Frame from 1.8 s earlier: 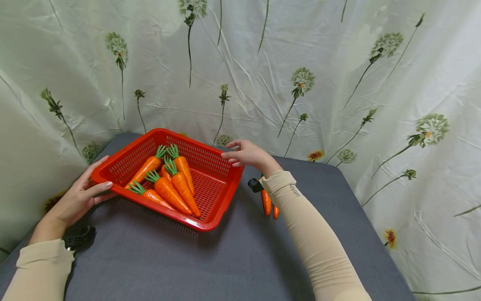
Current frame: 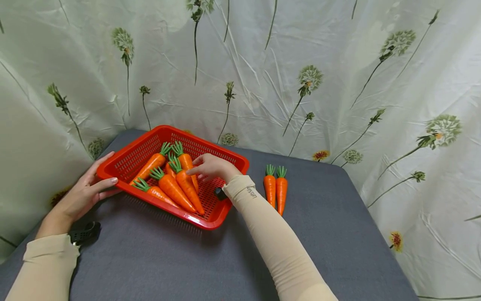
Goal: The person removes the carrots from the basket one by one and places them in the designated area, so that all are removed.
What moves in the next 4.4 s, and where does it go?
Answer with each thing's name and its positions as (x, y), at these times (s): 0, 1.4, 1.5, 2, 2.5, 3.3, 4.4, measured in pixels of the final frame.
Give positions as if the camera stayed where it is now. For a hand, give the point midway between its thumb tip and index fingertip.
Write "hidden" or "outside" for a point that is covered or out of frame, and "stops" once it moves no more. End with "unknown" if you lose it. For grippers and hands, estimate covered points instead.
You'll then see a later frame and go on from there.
orange toy carrot with green top: (187, 187) (189, 190) (189, 190) (192, 185) (196, 178) (209, 169) (242, 162)
right hand: (185, 171) (179, 180) (179, 180) (182, 175) (187, 169) (202, 157) (238, 148)

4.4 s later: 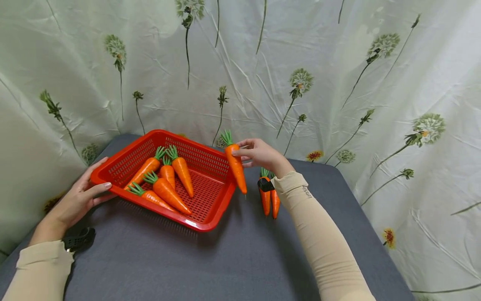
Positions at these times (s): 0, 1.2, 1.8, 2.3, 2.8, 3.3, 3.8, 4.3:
orange toy carrot with green top: (236, 164) (271, 174) (280, 180) (285, 185) (288, 188) (288, 192) stops
right hand: (231, 150) (268, 162) (278, 168) (284, 173) (286, 177) (287, 182) stops

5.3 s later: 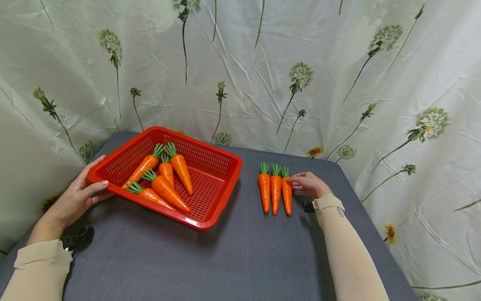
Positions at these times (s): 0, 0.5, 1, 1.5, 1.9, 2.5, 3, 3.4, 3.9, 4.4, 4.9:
right hand: (287, 180) (289, 175) (285, 168) (271, 158) (255, 153) (235, 150) (217, 151) (205, 154) (192, 160) (182, 167) (174, 174)

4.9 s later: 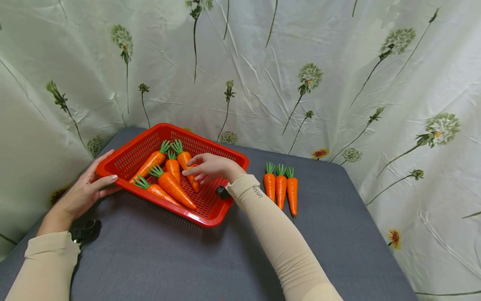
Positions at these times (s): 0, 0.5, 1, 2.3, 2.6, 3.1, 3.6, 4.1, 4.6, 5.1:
orange toy carrot with green top: (174, 188) (174, 188) (174, 188) (174, 189) (174, 189) (175, 187) (180, 183) (188, 176) (195, 170) (204, 168)
right hand: (182, 171) (177, 176) (172, 182) (170, 188) (170, 188) (171, 185) (176, 181) (183, 174) (192, 169) (200, 166)

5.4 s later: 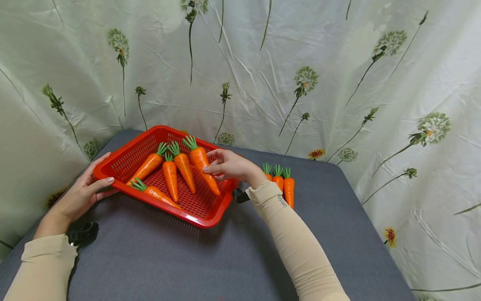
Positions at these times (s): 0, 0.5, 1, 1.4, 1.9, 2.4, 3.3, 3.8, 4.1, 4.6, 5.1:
orange toy carrot with green top: (204, 167) (212, 165) (223, 167) (232, 171) (244, 176) (257, 181) (277, 184) (286, 186) (291, 187) (300, 192) (303, 197)
right hand: (201, 164) (211, 161) (222, 162) (232, 166) (244, 172) (258, 176) (279, 179) (289, 181) (293, 183) (301, 186) (303, 193)

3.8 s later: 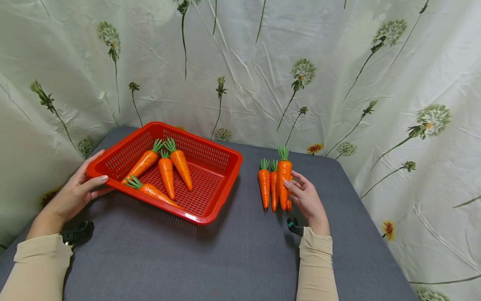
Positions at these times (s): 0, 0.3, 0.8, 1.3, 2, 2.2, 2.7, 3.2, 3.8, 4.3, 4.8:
orange toy carrot with green top: (284, 181) (289, 182) (298, 187) (301, 193) stops
right hand: (286, 177) (291, 178) (299, 182) (301, 189) stops

